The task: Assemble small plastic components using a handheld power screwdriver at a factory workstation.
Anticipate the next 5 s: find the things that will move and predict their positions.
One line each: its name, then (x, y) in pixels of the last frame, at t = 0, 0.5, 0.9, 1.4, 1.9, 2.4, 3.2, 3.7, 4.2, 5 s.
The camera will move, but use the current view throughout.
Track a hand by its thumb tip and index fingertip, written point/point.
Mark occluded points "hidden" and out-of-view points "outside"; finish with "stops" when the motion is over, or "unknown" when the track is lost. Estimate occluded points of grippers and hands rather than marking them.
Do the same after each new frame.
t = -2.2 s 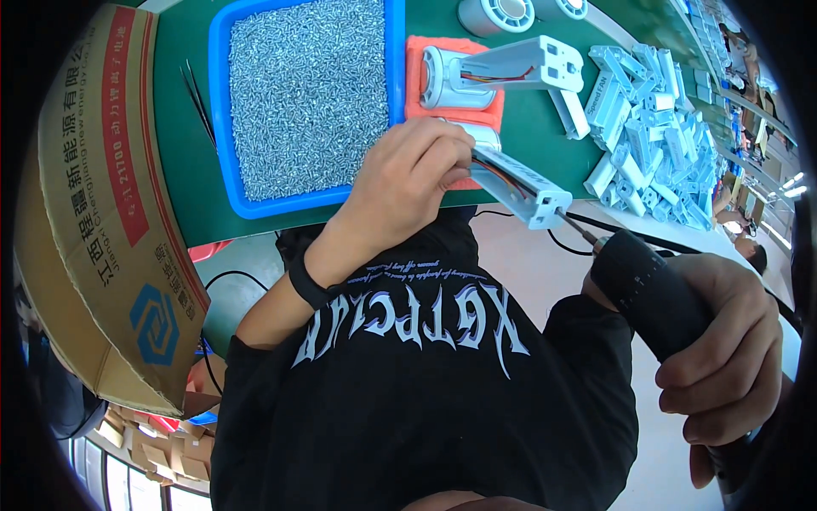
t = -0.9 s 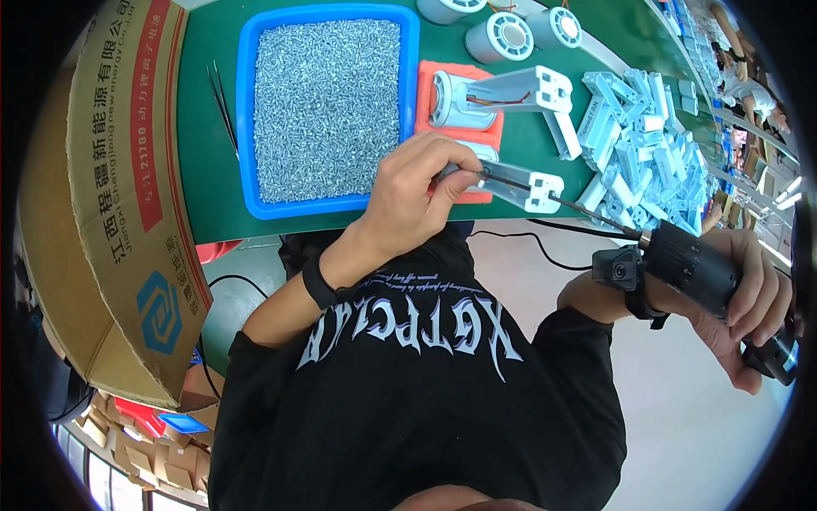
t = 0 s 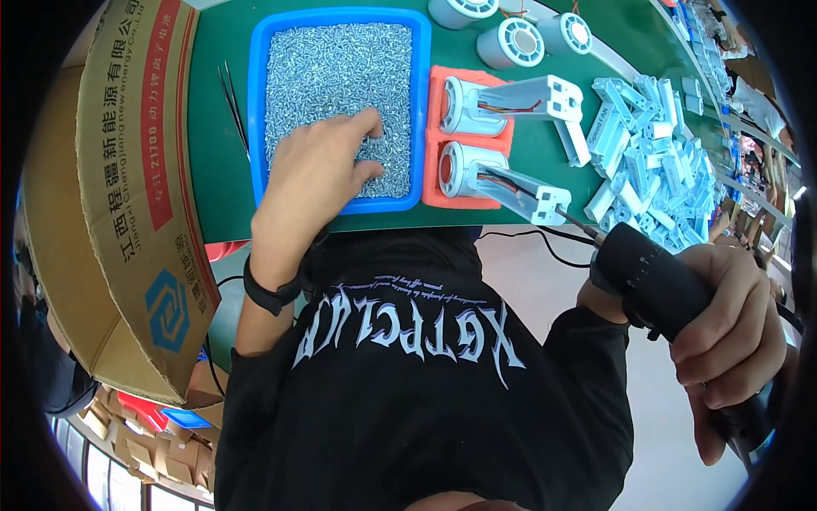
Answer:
black electric screwdriver: (674, 307) (672, 298) (674, 296) (683, 315) (686, 301) (672, 304) (665, 316) (666, 315) (696, 317) (687, 302)
left hand: (374, 159)/(367, 142) (382, 139)/(385, 128) (382, 144)/(386, 139) (375, 138)/(376, 123) (455, 150)/(472, 138) (450, 147)/(457, 137) (465, 169)/(468, 162) (471, 181)/(470, 167) (472, 188)/(478, 179) (479, 200)/(487, 191)

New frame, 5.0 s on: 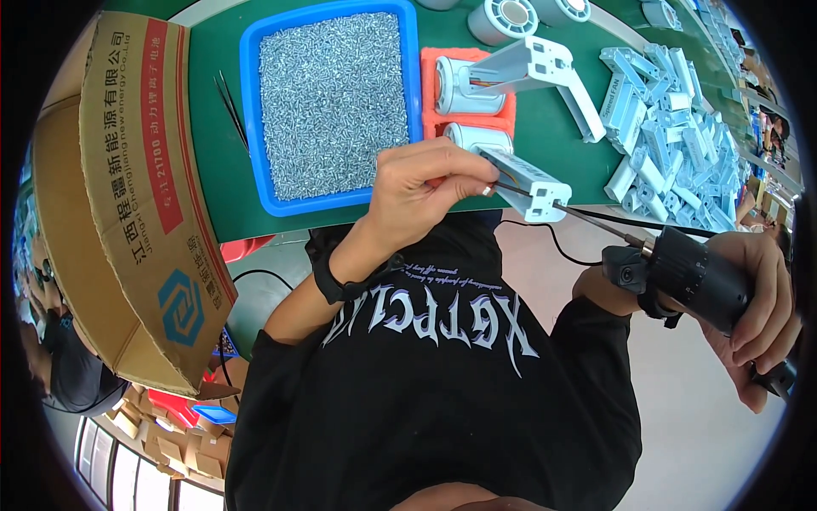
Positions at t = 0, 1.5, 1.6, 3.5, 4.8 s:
black electric screwdriver: (712, 289) (666, 318) (665, 321) (783, 203) hidden
left hand: (482, 182)/(489, 172) (362, 111)/(370, 102) (372, 113)/(381, 102) (487, 93)/(501, 80) (385, 112)/(383, 108)

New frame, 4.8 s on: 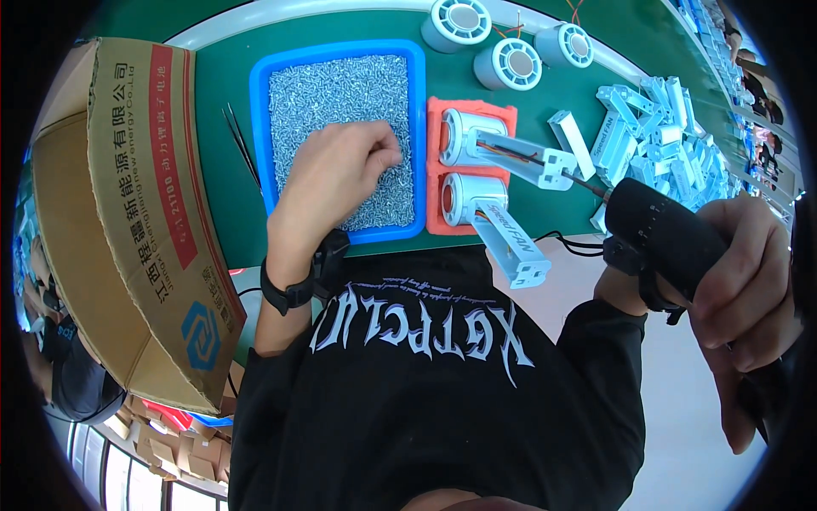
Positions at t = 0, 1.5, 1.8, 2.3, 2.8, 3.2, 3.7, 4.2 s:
black electric screwdriver: hidden (725, 256) (716, 244) (680, 259) (681, 245) (681, 235) (693, 223) (705, 265)
left hand: (391, 157)/(388, 152) (474, 158)/(477, 150) (472, 160)/(482, 150) (385, 175)/(386, 167) (400, 156)/(406, 148) (459, 156)/(460, 150) (463, 155)/(466, 150) (468, 160)/(476, 146)

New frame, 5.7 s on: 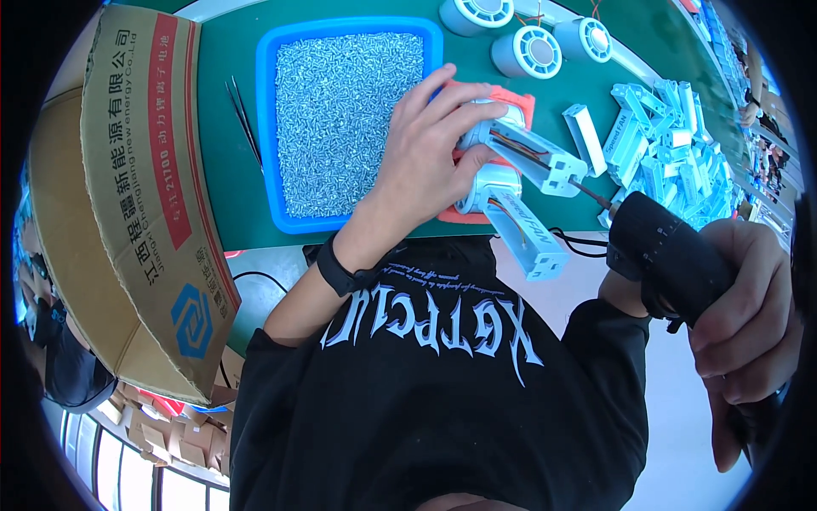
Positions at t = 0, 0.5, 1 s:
left hand: (479, 152)/(504, 111) (479, 149)/(502, 108) (469, 155)/(477, 108)

